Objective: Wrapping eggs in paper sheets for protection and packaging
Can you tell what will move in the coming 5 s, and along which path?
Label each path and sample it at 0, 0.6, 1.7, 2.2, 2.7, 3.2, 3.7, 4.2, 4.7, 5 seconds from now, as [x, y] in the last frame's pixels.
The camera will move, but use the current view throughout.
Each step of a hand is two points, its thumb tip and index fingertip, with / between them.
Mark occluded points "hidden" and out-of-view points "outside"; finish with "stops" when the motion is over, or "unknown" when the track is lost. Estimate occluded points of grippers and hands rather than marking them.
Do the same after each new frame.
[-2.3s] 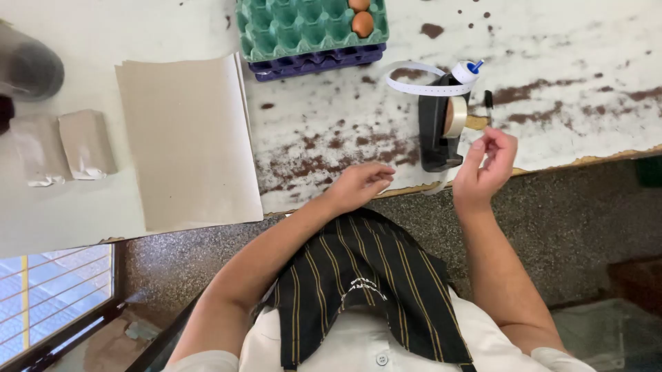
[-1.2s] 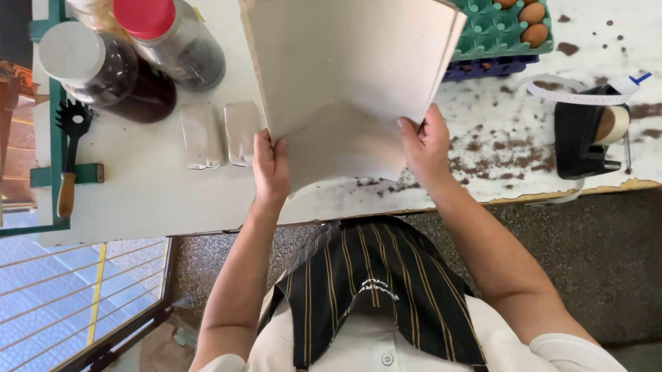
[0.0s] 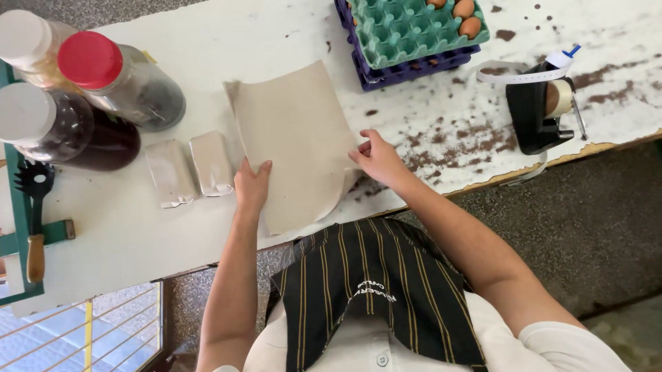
stack of beige paper sheets: [295, 145] [300, 146] [304, 140] [304, 137] [312, 125] stops
beige wrapping sheet: [295, 145] [300, 146] [304, 140] [309, 134] [310, 122] stops
left hand: [268, 162]/[257, 161] [261, 159]/[246, 153] [274, 167]/[260, 149] [270, 166]/[256, 148] [343, 217]/[333, 164] [235, 170]/[192, 158] [225, 169]/[183, 158] [279, 164]/[257, 144] [307, 195]/[313, 187] [301, 199]/[311, 185]
right hand: [350, 156]/[361, 136] [433, 75]/[428, 79] [361, 184]/[359, 148] [361, 181]/[357, 145] [371, 163]/[384, 137] [368, 169]/[378, 143] [369, 169]/[378, 142] [371, 167]/[380, 143] [376, 149]/[383, 132] [473, 21]/[480, 7]

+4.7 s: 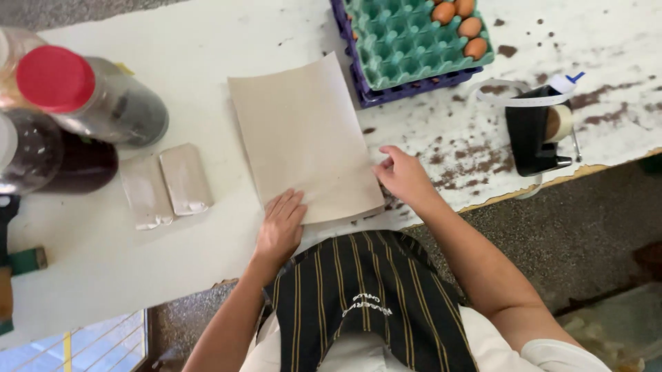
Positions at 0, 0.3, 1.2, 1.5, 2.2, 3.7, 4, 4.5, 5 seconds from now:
brown egg: [475, 49] [471, 45] [462, 20] [317, 189] [325, 199] hidden hidden hidden hidden
brown egg: [470, 28] [470, 28] [476, 15] [329, 184] hidden [325, 201] stops
brown egg: [444, 12] [444, 12] [444, 12] [444, 12] [444, 12] [444, 12] [437, 11] [395, 84] [349, 164]
left hand: [299, 217]/[305, 208] [294, 221]/[304, 207] [296, 224]/[306, 206] [299, 224]/[293, 193] [303, 216]/[312, 199] [312, 217]/[322, 202] [300, 217]/[320, 201] [300, 217]/[322, 200] [313, 213]/[322, 200]
right hand: [372, 169]/[379, 151] [476, 42]/[485, 28] [458, 25]/[458, 12] [318, 198]/[310, 181] [322, 210]/[315, 190] [362, 98]/[363, 86] [442, 9]/[463, 4] [420, 18]/outside [350, 177]/[342, 156]

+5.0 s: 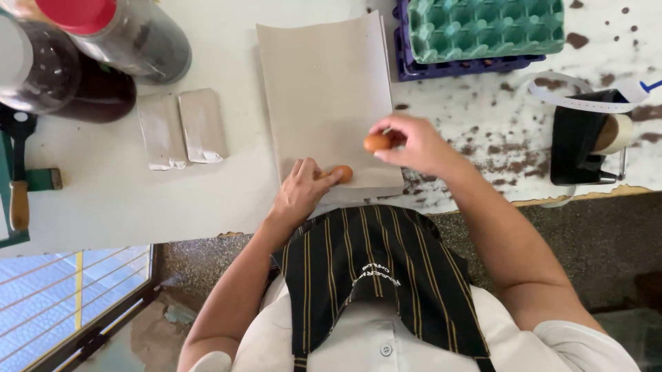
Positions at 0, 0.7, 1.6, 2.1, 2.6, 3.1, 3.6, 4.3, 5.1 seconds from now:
brown egg: [376, 143] [363, 162] hidden hidden hidden hidden hidden hidden hidden
left hand: [328, 185]/[341, 173] [328, 182]/[334, 158] [318, 174]/[317, 149] [320, 161]/[311, 146] [317, 157]/[311, 145] [314, 158]/[311, 144] [310, 160]/[313, 147] [296, 160]/[305, 146] [318, 173]/[313, 143]
right hand: [375, 156]/[371, 132] [364, 171]/[359, 155] [359, 160]/[355, 139] [356, 152]/[357, 134] [371, 132]/[368, 128] [373, 131]/[360, 128] [367, 145]/[358, 134] [362, 150]/[359, 129] [354, 155]/[358, 131]

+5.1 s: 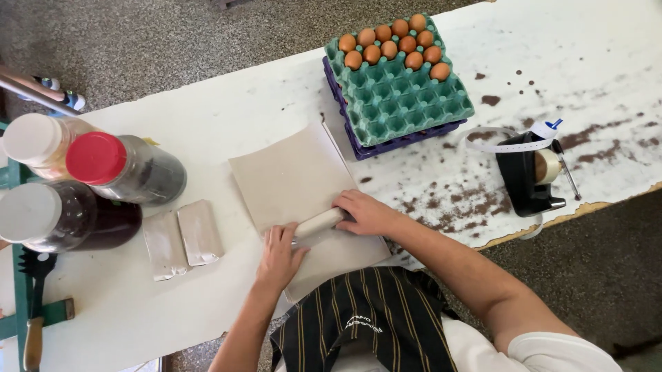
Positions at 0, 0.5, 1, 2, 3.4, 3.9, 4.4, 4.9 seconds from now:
beige wrapping sheet: [298, 188] [308, 197] [311, 203] stops
black tape dispenser: [529, 174] [529, 174] [529, 174] [517, 175] hidden [457, 186] stops
brown egg: [441, 71] [441, 71] [441, 71] [441, 71] [434, 54] [307, 228] [309, 233] [310, 236]
brown egg: [432, 54] [432, 54] [432, 54] hidden hidden [320, 219] [323, 222] [332, 221]
left hand: [307, 251]/[297, 225] [312, 257]/[306, 239] [318, 261]/[310, 243] [316, 261]/[309, 244] [316, 262]/[311, 245] [318, 262]/[301, 239] [315, 262]/[308, 228] [312, 266]/[313, 233]
right hand: [334, 228]/[333, 207] [343, 248]/[345, 224] [345, 255]/[345, 231] [503, 200]/[533, 198] [431, 47]/[441, 46] [309, 237]/[303, 222] [312, 242]/[306, 228] [388, 63]/[392, 61]

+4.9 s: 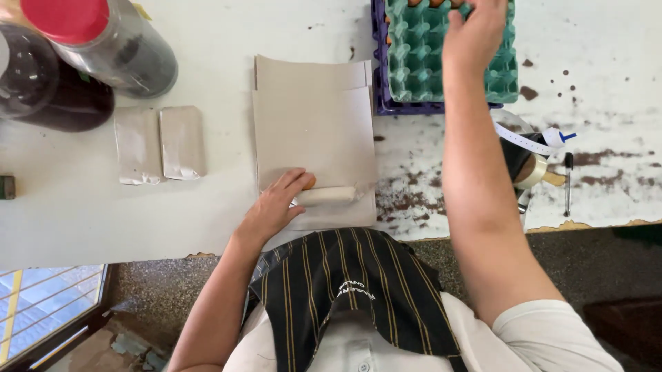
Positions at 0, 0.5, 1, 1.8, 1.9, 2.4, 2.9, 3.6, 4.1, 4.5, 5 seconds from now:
brown egg: [334, 172] [344, 174] [354, 176] [337, 173] [341, 170] [464, 87] [473, 78] [462, 85] stops
brown egg: [478, 12] [476, 6] [422, 77] [354, 168] [362, 180] [474, 115] [490, 93] [421, 129] [375, 153] [343, 170] [345, 172]
brown egg: outside outside hidden hidden hidden hidden hidden hidden hidden [328, 176] [326, 179]
right hand: [455, 10]/[462, 7] [468, 8]/[474, 8] [353, 147]/[346, 132] [335, 179]/[329, 168] [350, 168]/[334, 160] [463, 94]/[463, 77] [468, 81]/[476, 61] unknown

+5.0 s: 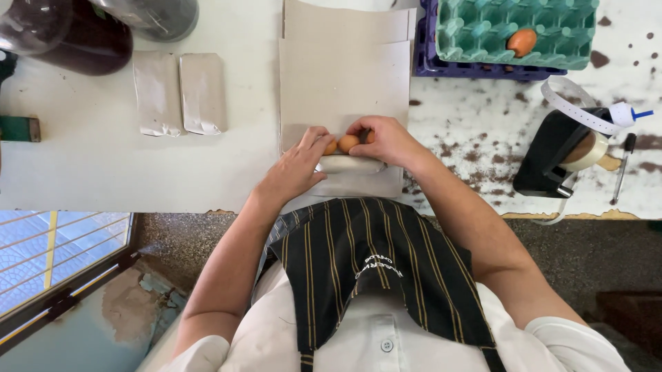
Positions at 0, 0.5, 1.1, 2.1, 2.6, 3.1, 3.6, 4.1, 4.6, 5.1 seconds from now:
beige wrapping sheet: [343, 105] [344, 106] [344, 107] [343, 97] [345, 98] [345, 104] [351, 104] [347, 118] [348, 121] [340, 118]
left hand: [322, 181]/[334, 141] [321, 180]/[344, 144] [320, 180]/[344, 145] [328, 126]/[332, 122] [325, 104]/[328, 100] [325, 113]/[325, 103] [325, 69]/[325, 45] [328, 131]/[335, 106] [330, 134]/[339, 118] [329, 146]/[313, 103]
right hand: [349, 154]/[348, 135] [360, 149]/[353, 128] [368, 153]/[371, 132] [372, 124]/[369, 118] [373, 97]/[370, 98] [371, 112]/[372, 106] [376, 110]/[369, 71] [377, 112]/[380, 95] [378, 150]/[367, 129] [347, 148]/[375, 112]

